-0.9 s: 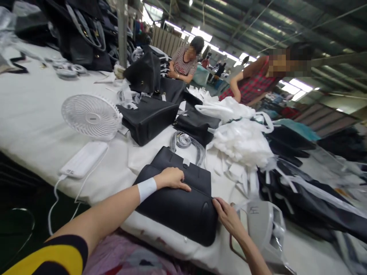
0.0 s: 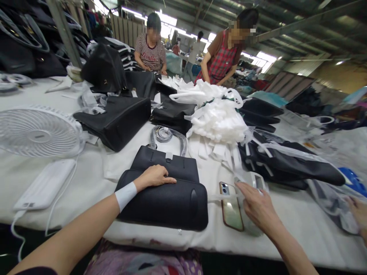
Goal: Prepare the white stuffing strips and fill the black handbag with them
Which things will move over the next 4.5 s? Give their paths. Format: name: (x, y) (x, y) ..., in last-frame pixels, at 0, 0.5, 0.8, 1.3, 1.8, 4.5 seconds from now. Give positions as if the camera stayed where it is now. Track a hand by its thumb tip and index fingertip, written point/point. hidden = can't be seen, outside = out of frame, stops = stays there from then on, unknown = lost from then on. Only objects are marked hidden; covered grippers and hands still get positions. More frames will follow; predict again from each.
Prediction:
black handbag: (163, 191) (167, 193) (168, 193) (168, 192) (166, 188) (175, 193)
long translucent plastic band: (221, 198) hidden hidden hidden (231, 203) (231, 203)
left hand: (176, 180)/(162, 182) (177, 179)/(164, 179) (178, 180)/(164, 180) (177, 179)/(163, 178) (168, 169)/(162, 176) (194, 193)/(194, 177)
right hand: (244, 196)/(233, 184) (204, 195)/(201, 192) (206, 194)/(200, 194) (210, 188)/(205, 184) (173, 179)/(167, 178) (175, 192)/(176, 185)

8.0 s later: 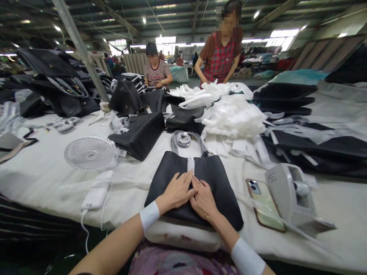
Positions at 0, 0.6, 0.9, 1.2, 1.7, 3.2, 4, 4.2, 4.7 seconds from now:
white foam stuffing strip: hidden hidden hidden hidden (217, 146) (246, 186) (229, 175) (224, 171) (220, 169)
long translucent plastic band: (135, 183) (253, 207) (253, 203) (241, 181) (265, 212) stops
left hand: (196, 189)/(194, 172) (198, 194)/(195, 177) (198, 194)/(196, 178) (199, 195)/(197, 178) (197, 196)/(198, 175) (216, 195)/(232, 178) (218, 182)/(219, 176) stops
right hand: (192, 191)/(189, 175) (247, 208)/(246, 213) (253, 197)/(250, 206) (241, 172)/(238, 179) (211, 147)/(216, 147) (247, 194)/(249, 203) (231, 180)/(232, 184) (222, 170)/(223, 174) (217, 173)/(218, 180)

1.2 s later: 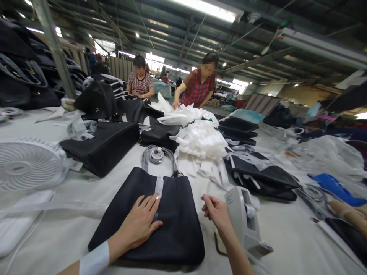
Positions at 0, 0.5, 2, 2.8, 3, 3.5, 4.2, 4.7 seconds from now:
white foam stuffing strip: hidden (187, 164) (206, 208) (193, 196) (190, 191) (187, 189) (194, 217) (196, 221)
long translucent plastic band: (203, 202) (220, 235) stops
left hand: (161, 220)/(162, 199) (160, 221)/(163, 196) (179, 219)/(196, 199) (183, 204)/(184, 198) (183, 203)/(183, 198) (183, 202)/(183, 195) (189, 201)/(191, 199) (197, 213)/(191, 217)
right hand: (203, 194)/(201, 201) (181, 165)/(186, 165) (207, 217)/(208, 227) (194, 201)/(196, 206) (188, 190)/(188, 194) (183, 194)/(184, 201) (197, 227)/(190, 225) (197, 236)/(188, 232)

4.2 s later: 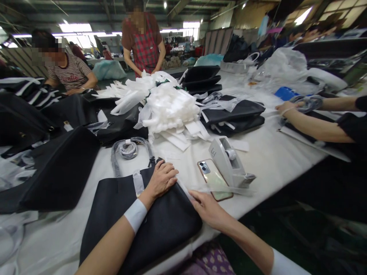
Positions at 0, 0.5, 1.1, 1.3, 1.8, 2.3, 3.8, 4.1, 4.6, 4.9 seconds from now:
white foam stuffing strip: hidden hidden hidden hidden hidden hidden hidden (181, 133) (199, 135) (155, 163)
left hand: (176, 177)/(179, 173) (186, 184)/(184, 189) (179, 180)/(175, 188) (180, 179)/(176, 187) (179, 173)/(180, 176) (180, 173)/(181, 177) (177, 172)/(181, 170) (176, 171)/(181, 169) (176, 172)/(181, 163) (165, 172)/(162, 160)
right hand: (189, 197)/(183, 199) (192, 205)/(183, 206) unknown

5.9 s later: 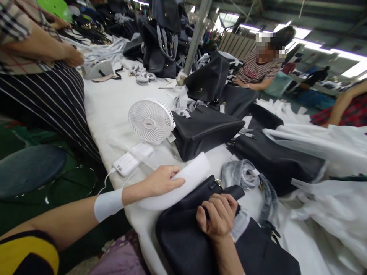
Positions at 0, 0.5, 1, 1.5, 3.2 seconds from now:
black handbag: (221, 241) (225, 244) (226, 250) (228, 248) (228, 227)
white foam stuffing strip: (178, 183) (192, 194) (173, 211) (179, 208) hidden
left hand: (184, 179)/(177, 181) (200, 190)/(191, 192) (195, 206)/(190, 210) (172, 212)/(164, 210) unknown
right hand: (202, 204)/(203, 208) (209, 208)/(208, 215) (205, 199)/(204, 204) (203, 192)/(200, 198) (209, 196)/(204, 199)

